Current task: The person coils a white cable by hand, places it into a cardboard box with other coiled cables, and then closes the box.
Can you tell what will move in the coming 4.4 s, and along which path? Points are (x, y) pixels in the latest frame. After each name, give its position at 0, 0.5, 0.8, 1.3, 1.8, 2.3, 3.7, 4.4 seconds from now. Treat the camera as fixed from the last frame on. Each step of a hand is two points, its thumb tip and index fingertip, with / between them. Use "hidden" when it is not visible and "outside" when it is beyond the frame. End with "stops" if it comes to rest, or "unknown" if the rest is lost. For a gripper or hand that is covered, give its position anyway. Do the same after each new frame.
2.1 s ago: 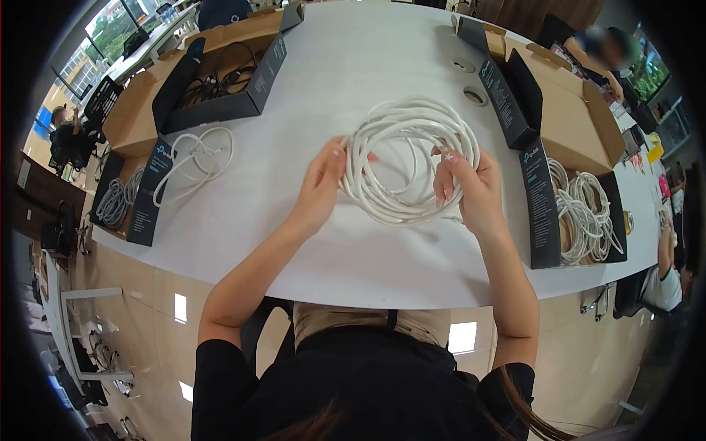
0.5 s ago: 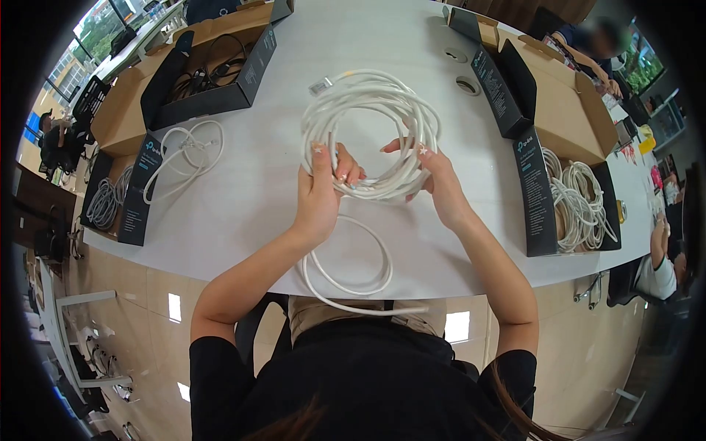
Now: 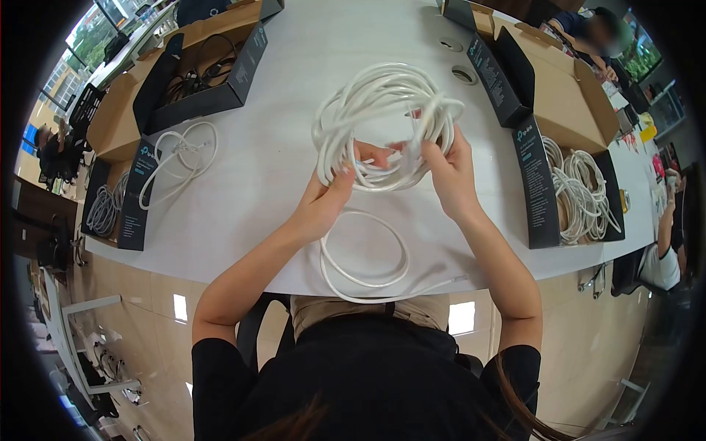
long white coiled cable: (384, 128) (391, 177) (394, 188) (377, 175) (361, 152) (348, 122) (362, 145) (303, 110)
left hand: (341, 166)/(375, 159) (291, 162)/(357, 115) (366, 203)/(373, 154) (335, 158)/(357, 164) (324, 143)/(344, 144) (308, 133)/(314, 143) (312, 132)/(323, 124) (254, 118)/(265, 117)
right hand: (421, 139)/(417, 116) (426, 159)/(421, 123) (424, 164)/(416, 133) (444, 113)/(406, 133) (468, 108)/(461, 96) (404, 152)/(391, 123) (395, 183)/(402, 115) (408, 141)/(399, 120)

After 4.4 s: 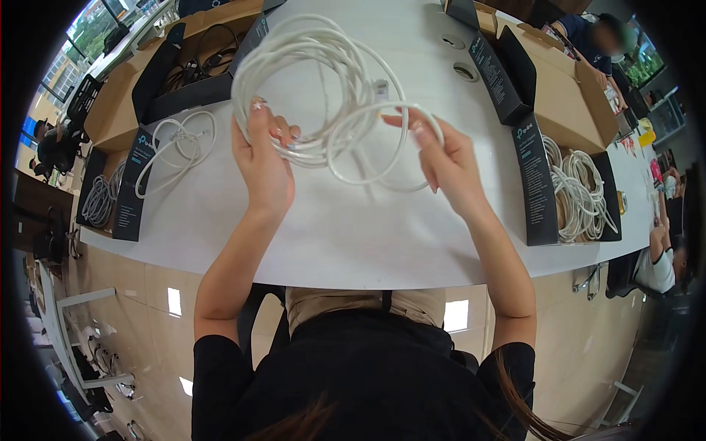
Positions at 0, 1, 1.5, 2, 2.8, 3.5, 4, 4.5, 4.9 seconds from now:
long white coiled cable: (307, 97) (385, 226) (387, 234) (354, 149) (319, 114) (287, 108) (296, 105) (388, 212) (378, 217)
left hand: (257, 103)/(267, 103) (359, 183)/(380, 190) (380, 211)/(392, 207) (308, 122)/(329, 119) (291, 136)/(301, 102) (244, 103)/(251, 89) (341, 147)/(314, 108) (369, 250)/(404, 202) (326, 262)/(377, 207)
right hand: (412, 131)/(402, 111) (408, 209)/(385, 174) (399, 217)/(394, 176) (489, 102)/(487, 98) (385, 167)/(377, 179) (376, 169)/(376, 149) (367, 206)/(351, 188) (392, 232)/(411, 188) (392, 238)/(396, 163)

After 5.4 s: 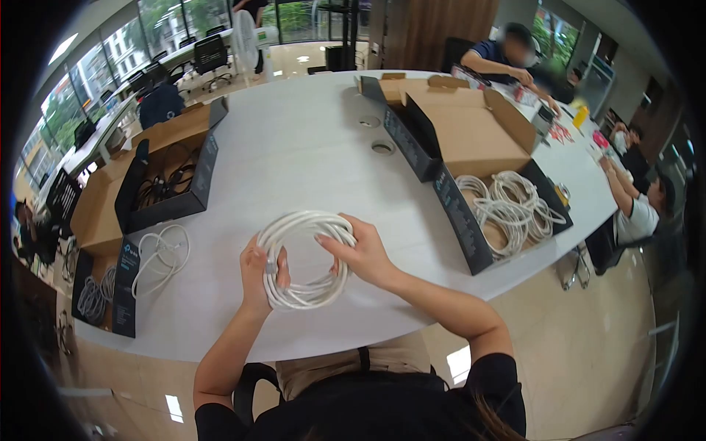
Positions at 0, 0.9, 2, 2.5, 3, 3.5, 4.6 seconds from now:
long white coiled cable: (306, 259) (503, 212) (496, 217) (423, 237) (416, 243) (426, 238) (426, 238)
TP-Link cardboard box of white cables: (496, 196) (496, 196) (440, 247) (389, 255) (389, 255) (389, 255) (399, 252)
left hand: (252, 245)/(282, 234) (470, 169)/(488, 193) (370, 312)/(373, 306) (291, 400)/(295, 416) (231, 403)/outside (251, 430)/outside (286, 155)/(304, 147)
right hand: (321, 242)/(321, 235) (535, 215)/(528, 205) (520, 212)/(520, 218) (438, 228)/(437, 194) (419, 283)/(419, 211) (440, 224)/(441, 178) (509, 182)/(501, 171)

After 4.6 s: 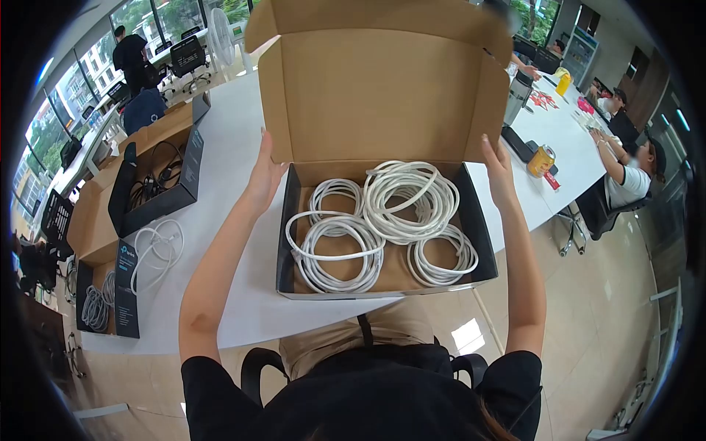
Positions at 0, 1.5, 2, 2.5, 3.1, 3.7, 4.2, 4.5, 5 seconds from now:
TP-Link cardboard box of white cables: (384, 215) (391, 266) (386, 258) (336, 141) (330, 130) (321, 135) (294, 136) (293, 136) (322, 140)
left hand: (266, 131)/(284, 125) (300, 313)/(293, 279) (259, 263)/(236, 216) (250, 145)/(234, 118) (245, 140)/(223, 111) (232, 132)/(216, 98) (212, 119)/(210, 95) (210, 121)/(216, 104) (206, 132)/(203, 107)
right hand: (487, 140)/(479, 131) (485, 295)/(496, 275) (515, 244)/(520, 220) (463, 72)/(470, 61) (448, 74)/(460, 56) (431, 78)/(435, 74) (338, 92)/(349, 71) (341, 101)/(344, 81) (376, 105)/(380, 87)

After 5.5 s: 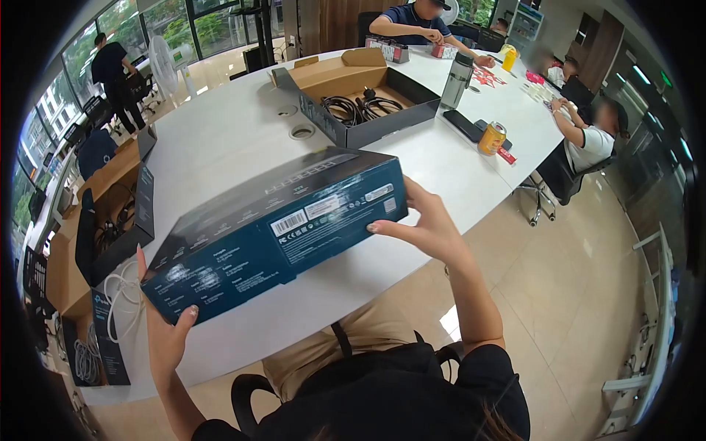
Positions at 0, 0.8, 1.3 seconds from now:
TP-Link cardboard box of white cables: (278, 229) (214, 173) (212, 173)
left hand: (197, 310)/(145, 250) (183, 238)/(155, 211) (180, 235)/(156, 213)
right hand: (373, 228)/(380, 175) (289, 159)/(293, 130) (359, 140)/(363, 132)

